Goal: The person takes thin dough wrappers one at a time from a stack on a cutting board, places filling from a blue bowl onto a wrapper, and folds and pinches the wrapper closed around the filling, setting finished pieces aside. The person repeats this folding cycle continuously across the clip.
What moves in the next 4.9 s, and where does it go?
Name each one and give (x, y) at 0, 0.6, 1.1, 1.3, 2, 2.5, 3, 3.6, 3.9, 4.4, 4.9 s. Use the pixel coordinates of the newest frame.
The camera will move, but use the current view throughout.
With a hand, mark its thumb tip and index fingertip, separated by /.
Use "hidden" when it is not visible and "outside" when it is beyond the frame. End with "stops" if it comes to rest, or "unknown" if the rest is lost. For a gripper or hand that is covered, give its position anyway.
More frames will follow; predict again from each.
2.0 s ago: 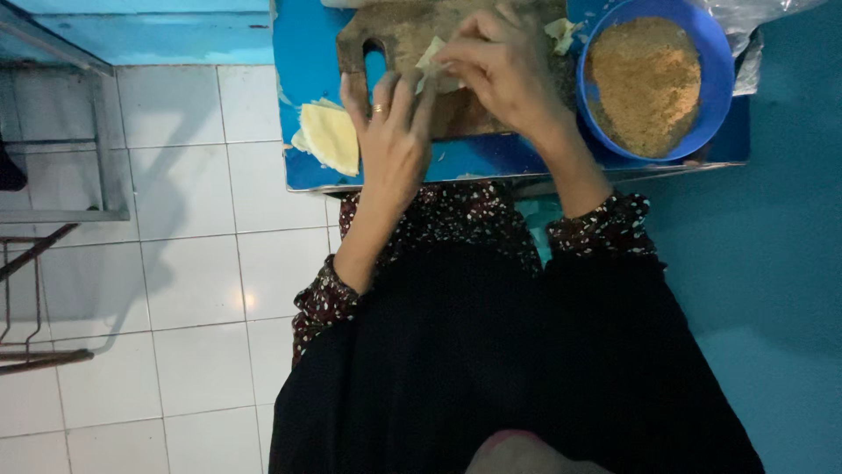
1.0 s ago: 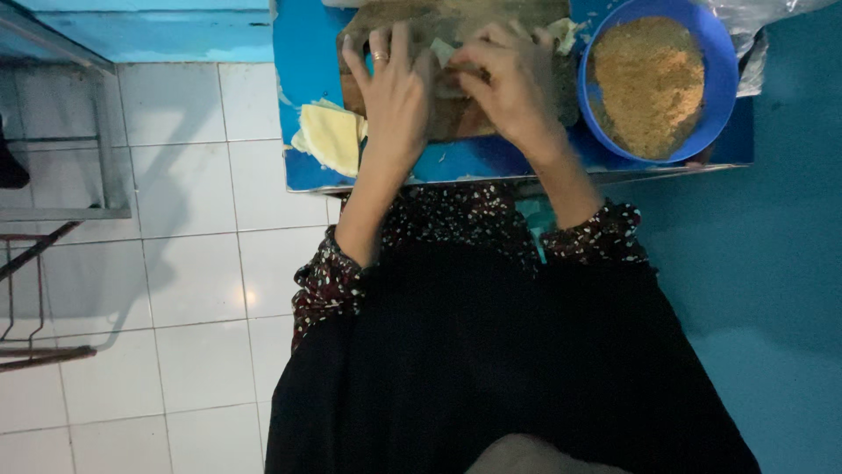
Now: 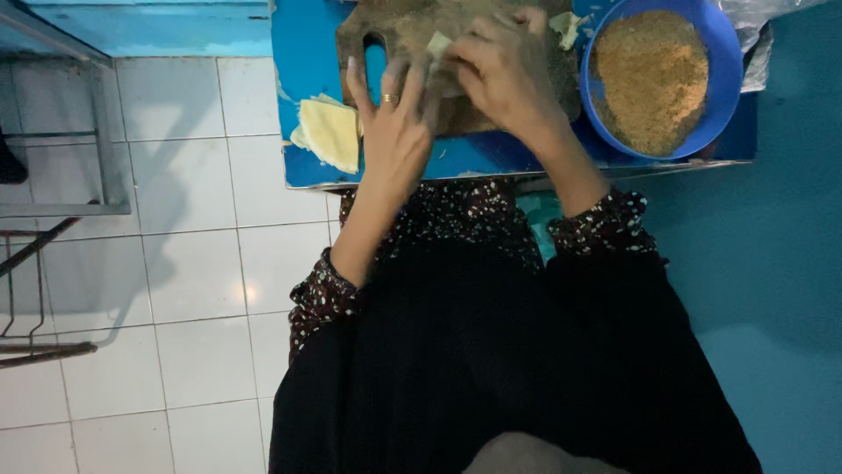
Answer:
left hand: (428, 109)/(428, 88) (427, 109)/(429, 91) (425, 105)/(433, 89) (434, 101)/(434, 97) (397, 94)/(386, 84) (411, 85)/(395, 84) (413, 88)/(399, 88) (426, 90)/(418, 84) (427, 84)/(425, 66) (422, 92)/(424, 83) (428, 82)/(419, 68)
right hand: (454, 65)/(456, 58) (445, 46)/(458, 32) outside (623, 36)/(629, 21) (596, 93)/(625, 72) (438, 73)/(445, 65) (480, 79)/(486, 74) (464, 80)/(475, 73) (464, 77)/(466, 61) (461, 85)/(459, 74) (451, 73)/(459, 69)

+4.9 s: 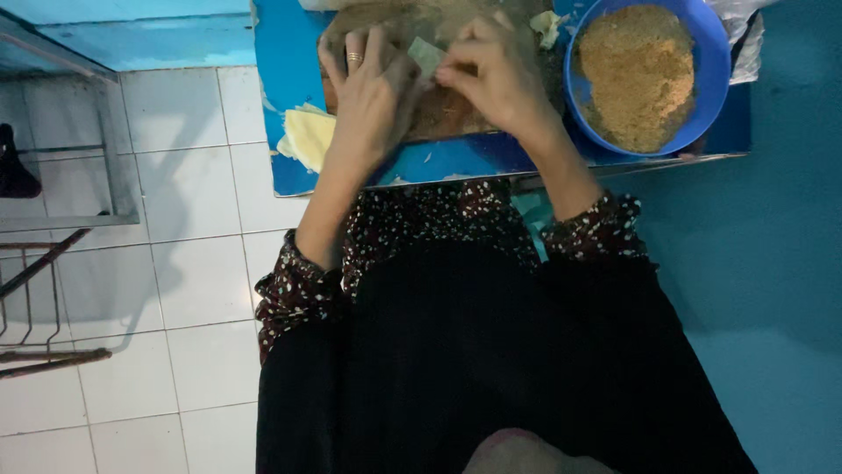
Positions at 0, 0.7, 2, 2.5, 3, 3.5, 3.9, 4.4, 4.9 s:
thin pale dough wrapper: (426, 61) (423, 56) (417, 49) (418, 42) hidden hidden hidden hidden hidden
thin pale dough wrapper: hidden hidden (424, 65) (424, 65) (424, 65) (424, 65) (424, 65) (420, 47) (425, 52)
left hand: (418, 85)/(409, 71) (407, 58)/(407, 36) (390, 112)/(405, 78) (405, 101)/(411, 85) (402, 92)/(407, 86) (398, 81)/(385, 66) (390, 76)/(369, 62) (400, 73)/(393, 67) (411, 64)/(409, 39)
right hand: (441, 75)/(450, 71) (444, 59)/(449, 61) (432, 23)/(436, 4) (427, 42)/(431, 12) unknown

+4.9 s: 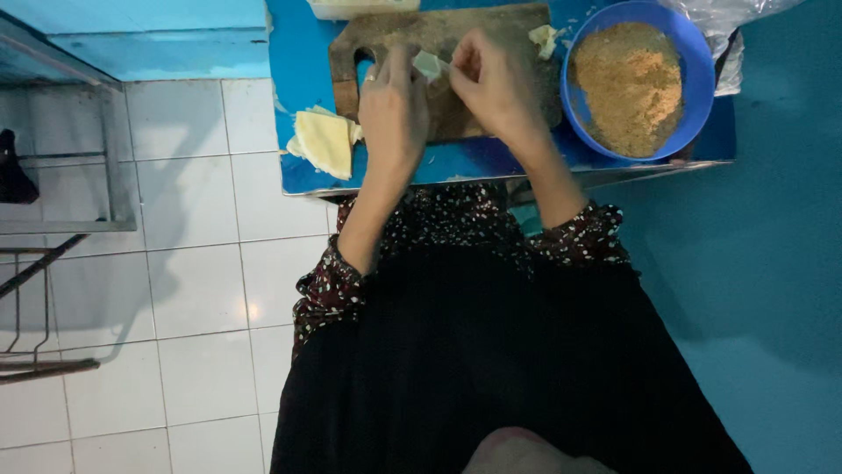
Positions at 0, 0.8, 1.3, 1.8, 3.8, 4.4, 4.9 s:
thin pale dough wrapper: (428, 65) (427, 64) (424, 58) (423, 55) (434, 61) (415, 99) (416, 94)
left hand: (415, 76)/(413, 52) (414, 83)/(412, 73) (407, 64)/(401, 38) (400, 70)/(405, 49) (279, 140)/(248, 109) (390, 114)/(378, 80) (405, 91)/(391, 85)
right hand: (448, 69)/(458, 64) (447, 89)/(449, 73) (427, 61)/(431, 43) (434, 70)/(434, 58) (440, 30)/(446, 21) (432, 101)/(424, 98) (411, 106)/(406, 87)

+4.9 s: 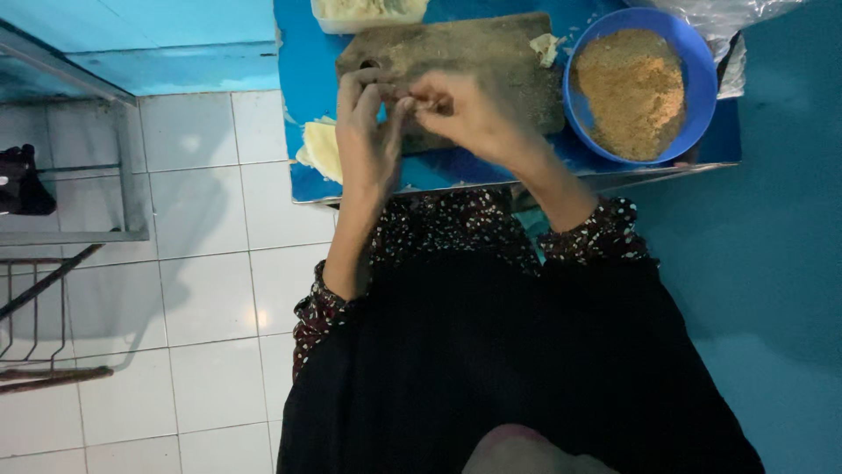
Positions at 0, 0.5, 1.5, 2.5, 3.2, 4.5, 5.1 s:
stack of yellow dough wrappers: (321, 149) (340, 146) (440, 94) (406, 104) (371, 115) (366, 125) (410, 113)
thin pale dough wrapper: hidden hidden hidden hidden (463, 79) (438, 76) (440, 70)
left hand: (409, 100)/(396, 94) (331, 148)/(307, 119) (328, 150)/(309, 118) (396, 122)/(410, 116) (351, 142)/(366, 131) (343, 150)/(356, 135) (388, 144)/(403, 124)
right hand: (416, 115)/(411, 95) (435, 40)/(439, 6) (458, 96)/(456, 50) (424, 139)/(436, 110) (471, 79)/(479, 70) (451, 94)/(456, 88) (429, 123)/(425, 107)

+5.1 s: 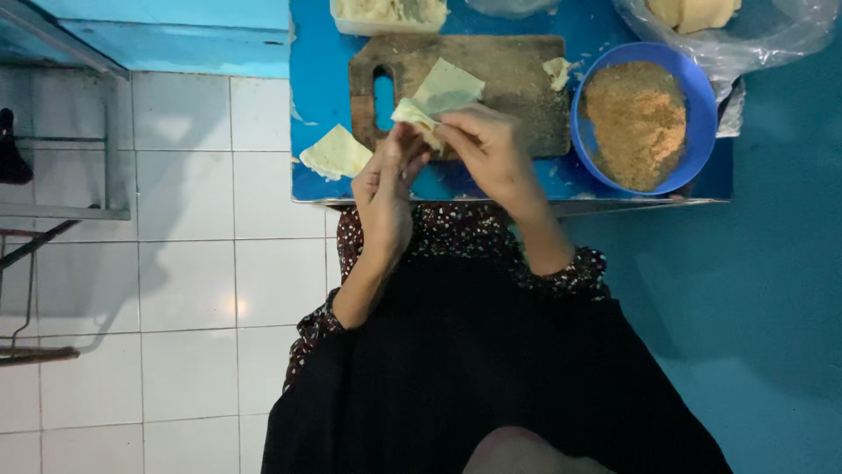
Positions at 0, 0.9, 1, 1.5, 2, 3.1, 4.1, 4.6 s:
stack of yellow dough wrappers: (417, 120) (365, 133) (363, 134) (399, 125) (410, 135) (338, 147) stops
thin pale dough wrapper: hidden hidden hidden hidden (428, 106) (437, 121) (452, 126) (440, 127)
left hand: (391, 148)/(407, 129) (354, 134)/(345, 128) (351, 134)/(344, 129) (401, 146)/(401, 145) (396, 139)/(402, 142) (415, 139)/(419, 110) (435, 150)/(433, 121) (418, 142)/(419, 113)
right hand: (434, 132)/(431, 116) (457, 114)/(455, 107) (453, 126)/(449, 116) (420, 153)/(424, 122) (447, 119)/(444, 112) (457, 150)/(449, 139) (430, 10)/outside (413, 26)/(398, 7)

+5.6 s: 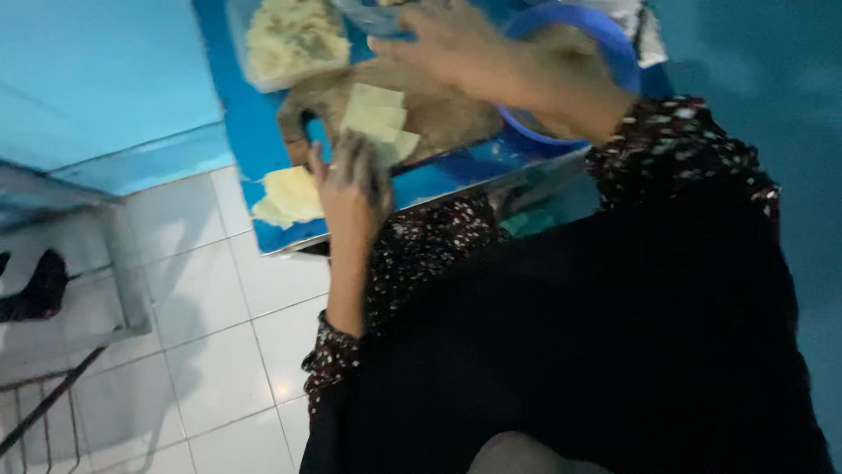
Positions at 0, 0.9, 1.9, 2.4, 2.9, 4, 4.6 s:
left hand: (377, 169)/(368, 144) (357, 187)/(340, 177) (380, 167)/(374, 168) (388, 156)/(379, 139) (389, 167)/(385, 160) (387, 145)/(375, 142) (385, 141)/(372, 132)
right hand: (429, 63)/(383, 39) (519, 111)/(513, 92) (428, 138)/(423, 120) (420, 145)/(412, 132) (413, 152)/(401, 139) (407, 149)/(405, 135) (403, 139)/(404, 130)

